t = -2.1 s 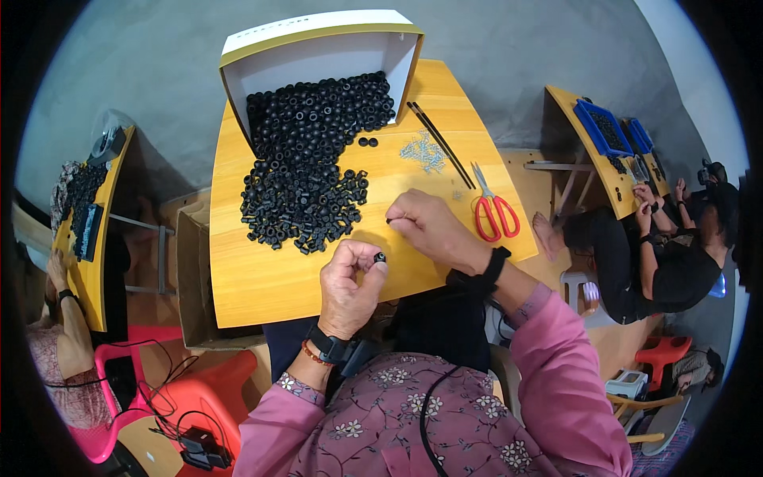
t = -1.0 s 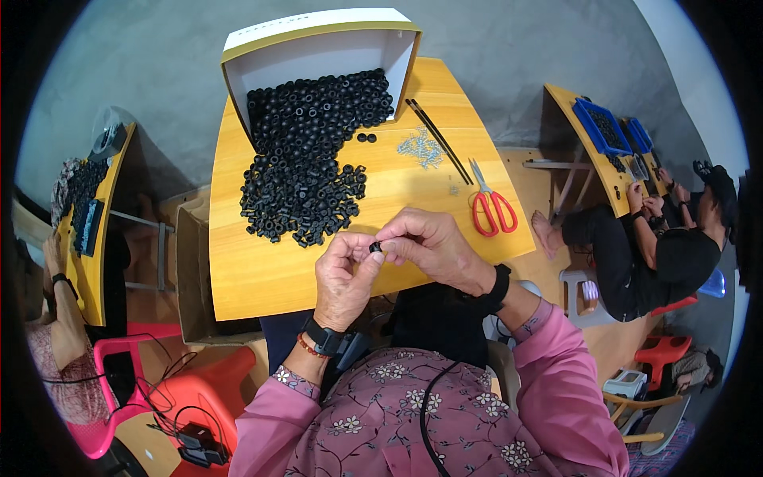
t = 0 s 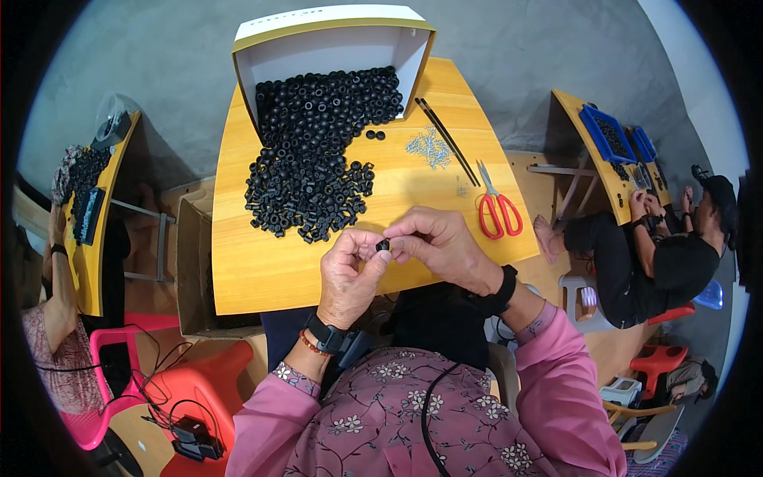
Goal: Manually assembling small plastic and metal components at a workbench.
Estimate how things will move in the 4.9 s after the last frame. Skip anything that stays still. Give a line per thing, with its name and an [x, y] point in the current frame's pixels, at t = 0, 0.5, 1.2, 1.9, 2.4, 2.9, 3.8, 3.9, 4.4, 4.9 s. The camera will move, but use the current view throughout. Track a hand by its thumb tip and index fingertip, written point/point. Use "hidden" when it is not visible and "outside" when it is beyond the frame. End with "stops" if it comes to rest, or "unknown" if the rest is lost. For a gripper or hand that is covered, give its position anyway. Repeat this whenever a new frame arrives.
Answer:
black plastic ring housing: [381, 246] [381, 247] [382, 251] [384, 252] [380, 244] [382, 246] [369, 245] [359, 240] [168, 240] hidden
black plastic ring housing: hidden hidden hidden hidden hidden hidden hidden hidden [357, 166] [378, 216]
left hand: [387, 253]/[381, 244] [387, 254]/[380, 244] [388, 257]/[382, 246] [382, 251]/[380, 252] [375, 247]/[374, 246] [375, 244]/[377, 245] [364, 240]/[368, 243] [352, 238]/[355, 237] [175, 239]/[162, 238] [214, 220]/[211, 212]
right hand: [394, 241]/[388, 236] [393, 248]/[390, 242] [399, 253]/[386, 245] [402, 254]/[377, 246] [383, 272]/[380, 232] [382, 263]/[391, 244] [371, 264]/[373, 242] [375, 265]/[375, 241] [384, 178]/[371, 168] [386, 219]/[388, 210]

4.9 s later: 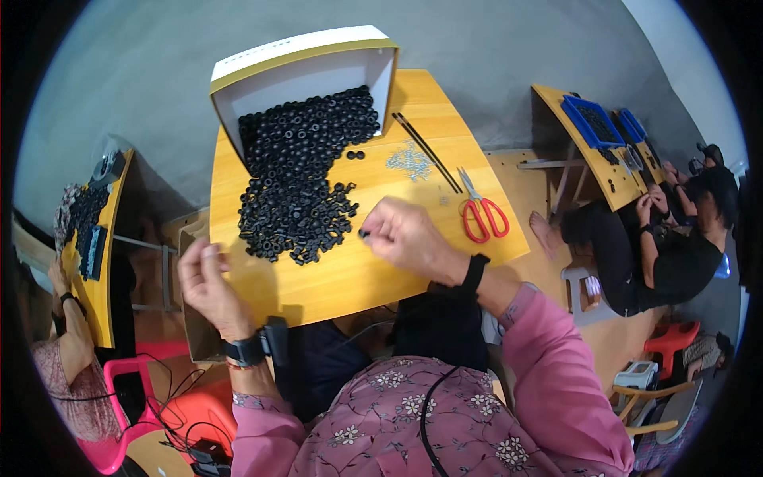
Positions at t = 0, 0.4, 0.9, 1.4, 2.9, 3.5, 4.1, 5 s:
black plastic ring housing: [364, 234] [383, 279] [371, 267] [373, 269] [368, 261] stops
left hand: [212, 250]/[208, 243] [380, 280]/[380, 273] [369, 272]/[371, 265] [373, 273]/[375, 265] [370, 267]/[367, 255] stops
right hand: [372, 236]/[373, 227] [391, 285]/[393, 273] [427, 176]/[427, 162] [410, 181]/[404, 170] [384, 263]/[388, 254] [382, 265]/[371, 255] [379, 262]/[370, 242] [374, 258]/[369, 248]

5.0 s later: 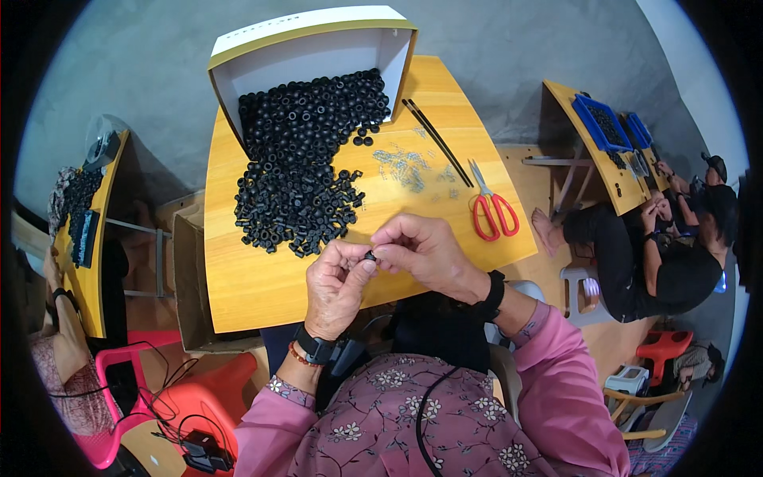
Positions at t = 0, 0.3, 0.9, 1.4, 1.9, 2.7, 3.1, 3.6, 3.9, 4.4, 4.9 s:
small black plastic insert: hidden hidden hidden [358, 174] [373, 228] [372, 244] stops
right hand: [379, 253]/[374, 242] [381, 255]/[377, 242] [386, 203]/[382, 199] [369, 170]/[361, 164] [381, 228]/[374, 221] [381, 244]/[372, 239] [379, 245]/[372, 240] [379, 246]/[374, 243] [377, 250]/[375, 247] [373, 252]/[372, 245] [373, 250]/[364, 244]

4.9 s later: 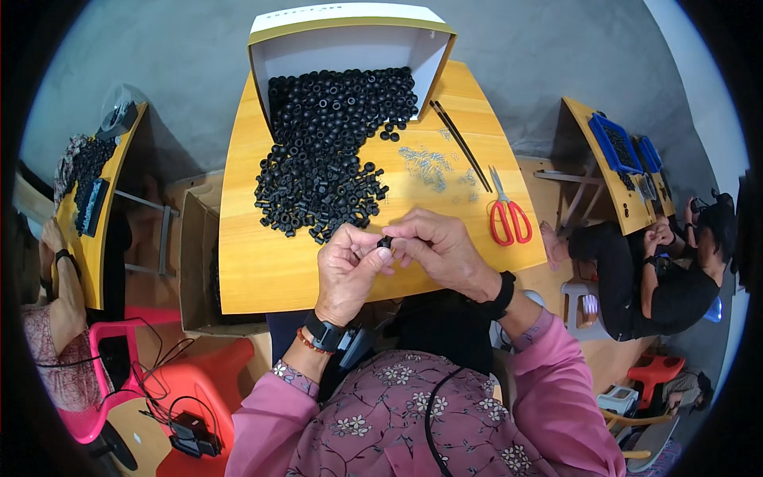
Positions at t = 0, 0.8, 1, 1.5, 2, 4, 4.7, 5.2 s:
right hand: [394, 243]/[386, 236] [392, 247]/[387, 240] [393, 247]/[388, 241] [397, 248]/[391, 240] [395, 242]/[390, 236] [387, 261]/[376, 233] [384, 268]/[377, 235] [384, 264]/[398, 248]

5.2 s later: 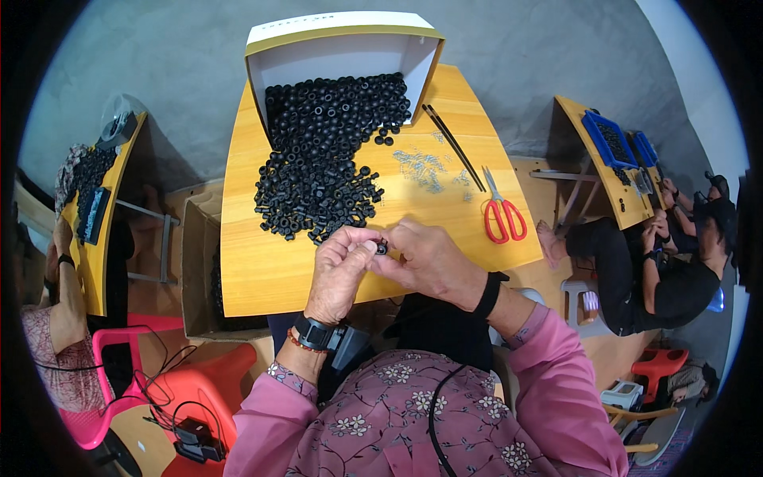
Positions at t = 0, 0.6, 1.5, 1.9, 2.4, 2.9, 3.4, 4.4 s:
left hand: [372, 242]/[377, 239] [383, 254]/[385, 257] [373, 250]/[381, 251] [374, 249]/[382, 249] [373, 242]/[384, 245] [371, 244]/[378, 255] stops

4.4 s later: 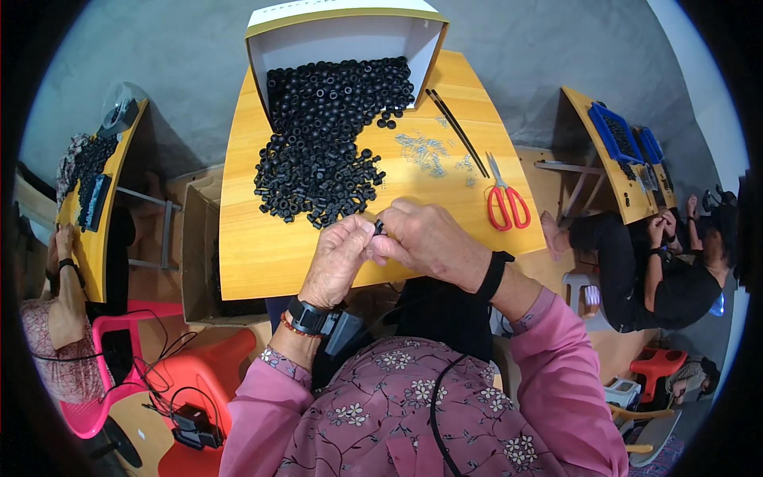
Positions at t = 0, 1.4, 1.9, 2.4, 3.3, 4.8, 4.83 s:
left hand: [368, 224]/[379, 234] [374, 228]/[381, 229] [374, 228]/[376, 227] [377, 232]/[380, 226] stops
right hand: [379, 243]/[394, 234] [387, 249]/[409, 239] [391, 236]/[387, 223] [393, 227]/[388, 229] [390, 236]/[386, 232] [384, 238]/[389, 239] [384, 238]/[389, 239]

